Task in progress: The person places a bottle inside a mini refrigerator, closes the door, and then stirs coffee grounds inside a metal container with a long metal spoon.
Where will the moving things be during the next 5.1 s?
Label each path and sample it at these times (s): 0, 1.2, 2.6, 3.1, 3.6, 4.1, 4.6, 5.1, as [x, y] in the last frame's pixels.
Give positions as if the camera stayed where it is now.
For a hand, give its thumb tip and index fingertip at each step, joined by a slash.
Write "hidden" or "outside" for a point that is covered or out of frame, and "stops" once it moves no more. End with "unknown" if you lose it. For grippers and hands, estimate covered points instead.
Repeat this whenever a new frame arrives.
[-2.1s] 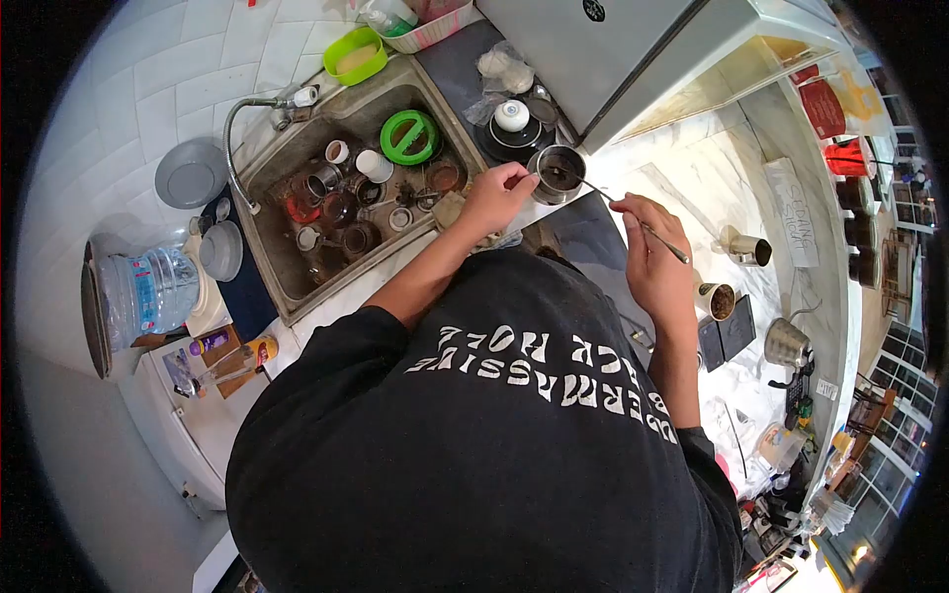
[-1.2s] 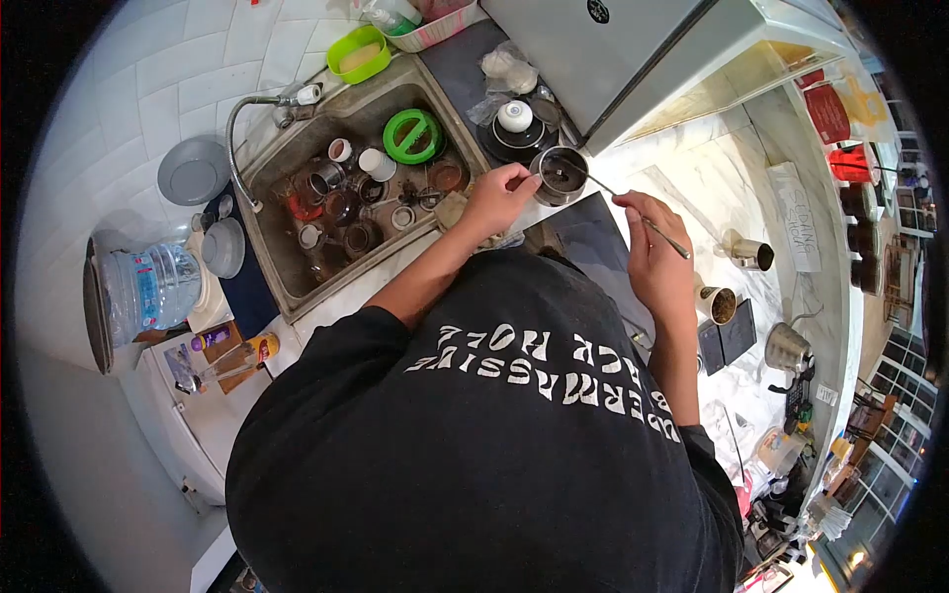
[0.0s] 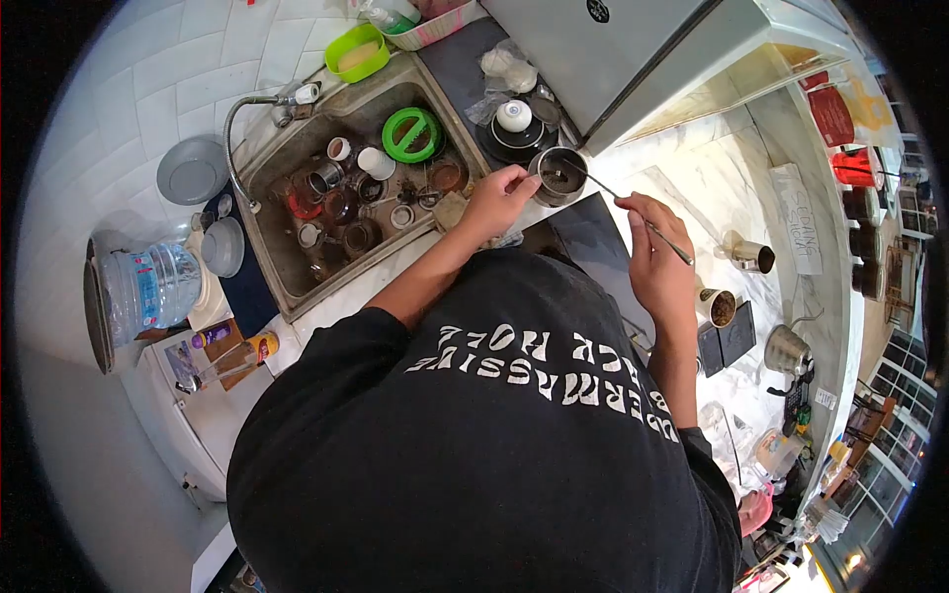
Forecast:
long metal spoon: [626, 203] [626, 205] [632, 214] [639, 229] [631, 230] [629, 217] [615, 226] [630, 221]
right hand: [632, 216]/[625, 208] [635, 219]/[627, 209] [645, 228]/[639, 218] [653, 234]/[644, 224] [640, 231]/[631, 226] [642, 218]/[631, 216] [630, 231]/[622, 223] [653, 238]/[639, 228]

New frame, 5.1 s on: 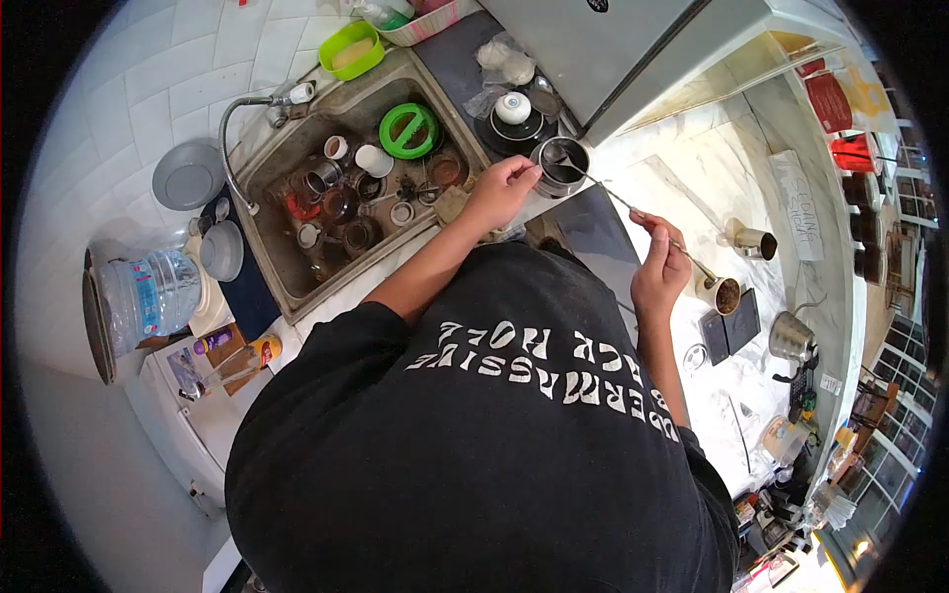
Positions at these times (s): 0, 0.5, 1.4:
long metal spoon: [635, 211] [650, 216] [657, 225]
left hand: [537, 171]/[537, 176] [538, 171]/[539, 175] [516, 193]/[509, 180]
right hand: [659, 226]/[644, 217] [686, 240]/[667, 226] [695, 254]/[676, 235]

